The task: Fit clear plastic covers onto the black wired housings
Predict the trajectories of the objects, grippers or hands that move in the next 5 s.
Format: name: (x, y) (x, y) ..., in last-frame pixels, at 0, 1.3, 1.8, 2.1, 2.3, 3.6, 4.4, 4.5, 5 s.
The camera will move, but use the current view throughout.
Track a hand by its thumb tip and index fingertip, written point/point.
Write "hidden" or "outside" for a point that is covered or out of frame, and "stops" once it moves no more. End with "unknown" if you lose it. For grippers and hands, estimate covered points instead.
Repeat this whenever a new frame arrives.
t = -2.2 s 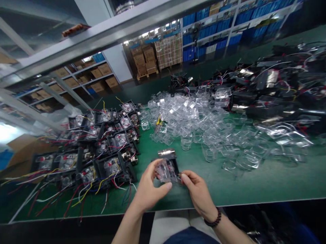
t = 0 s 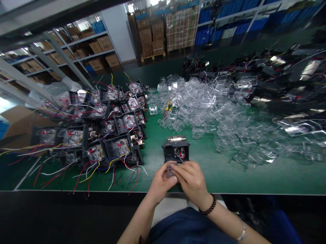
clear plastic cover: (171, 171) (172, 171) (172, 173) (170, 171) (171, 171) (173, 174) (180, 179) (181, 180) (182, 165)
left hand: (177, 179)/(176, 164) (177, 181)/(177, 165) (180, 184)/(177, 165) (176, 181)/(176, 164) (177, 181)/(176, 164) (182, 181)/(177, 162) (191, 189)/(196, 185) (197, 195)/(192, 177) (180, 166)/(186, 158)
right hand: (176, 170)/(168, 166) (178, 170)/(173, 170) (178, 173)/(173, 172) (177, 173)/(168, 167) (179, 173)/(169, 167) (177, 168)/(178, 171) (188, 179)/(180, 171) (190, 178)/(184, 173) (190, 183)/(185, 182)

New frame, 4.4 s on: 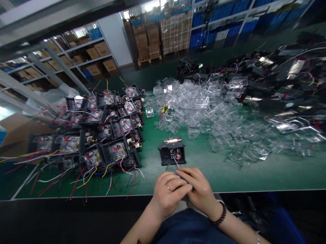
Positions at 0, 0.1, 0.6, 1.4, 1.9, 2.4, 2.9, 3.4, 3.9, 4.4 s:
clear plastic cover: (176, 180) (176, 181) (178, 166) (177, 162) (177, 162) (178, 161) (178, 161) stops
left hand: (186, 190)/(191, 186) (192, 195)/(186, 178) (177, 168)/(182, 160) (178, 163)/(178, 153) (177, 161)/(179, 153) (177, 162)/(180, 153) (178, 162)/(179, 153) (180, 164)/(178, 151) (176, 161)/(165, 149) (177, 163)/(167, 152)
right hand: (184, 180)/(176, 173) (186, 179)/(180, 174) (186, 184)/(181, 183) (185, 171)/(188, 182) (180, 180)/(190, 190) (188, 176)/(185, 175) (183, 183)/(188, 190) (181, 163)/(181, 146) (181, 163)/(181, 150) (181, 164)/(183, 157)

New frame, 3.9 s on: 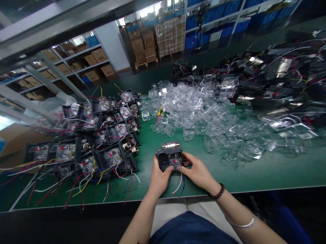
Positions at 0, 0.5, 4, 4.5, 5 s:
black wired housing with metal cylinder: (170, 157) (171, 159) (88, 153) stops
clear plastic cover: (175, 161) (176, 162) (94, 152) stops
black wired housing with metal cylinder: hidden hidden outside (320, 105) outside
right hand: (176, 166)/(176, 153) (177, 167)/(178, 159) (287, 127)/(282, 124) outside outside

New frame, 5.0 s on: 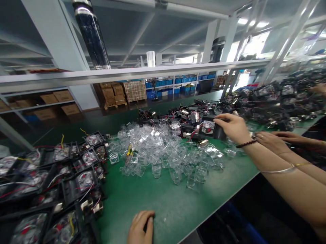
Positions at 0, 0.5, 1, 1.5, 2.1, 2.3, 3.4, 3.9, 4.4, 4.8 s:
black wired housing with metal cylinder: (212, 129) (144, 201) (139, 206) (133, 196) (140, 197) stops
right hand: (212, 122)/(211, 120) (149, 189)/(151, 188) (150, 204)/(153, 188) (158, 199)/(156, 192) (171, 212)/(165, 200) (150, 229)/(137, 229) (152, 220)/(150, 227) (152, 221)/(150, 229) (152, 222)/(152, 232) (152, 222)/(151, 232)

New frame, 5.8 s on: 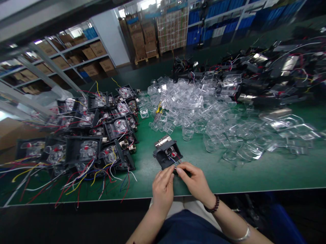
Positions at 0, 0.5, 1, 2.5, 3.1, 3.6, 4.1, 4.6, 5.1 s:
clear plastic cover: hidden hidden (155, 125) (162, 178) (166, 176) (167, 175) (170, 179) (170, 175) (169, 176)
left hand: (172, 175)/(176, 167) (173, 169)/(176, 173) (155, 132)/(155, 124) (172, 187)/(163, 166) (175, 186)/(168, 165) (175, 184)/(165, 162) (178, 188)/(170, 167) (177, 187)/(164, 163) (178, 184)/(168, 168)
right hand: (177, 169)/(175, 173) (176, 171)/(173, 177) (179, 171)/(178, 176) (169, 170)/(167, 173) (167, 170)/(165, 174) (168, 171)/(166, 173) (172, 169)/(170, 174) (175, 168)/(174, 174) (170, 170)/(169, 175)

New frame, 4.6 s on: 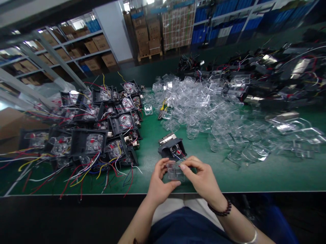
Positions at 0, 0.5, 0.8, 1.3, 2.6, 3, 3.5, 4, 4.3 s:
right hand: (181, 165)/(179, 170) (176, 167)/(174, 172) (175, 167)/(174, 172) (175, 167)/(173, 170) (179, 168)/(172, 166) (178, 168)/(171, 166) (178, 167)/(172, 166) (179, 168)/(170, 165) (183, 167)/(174, 167)

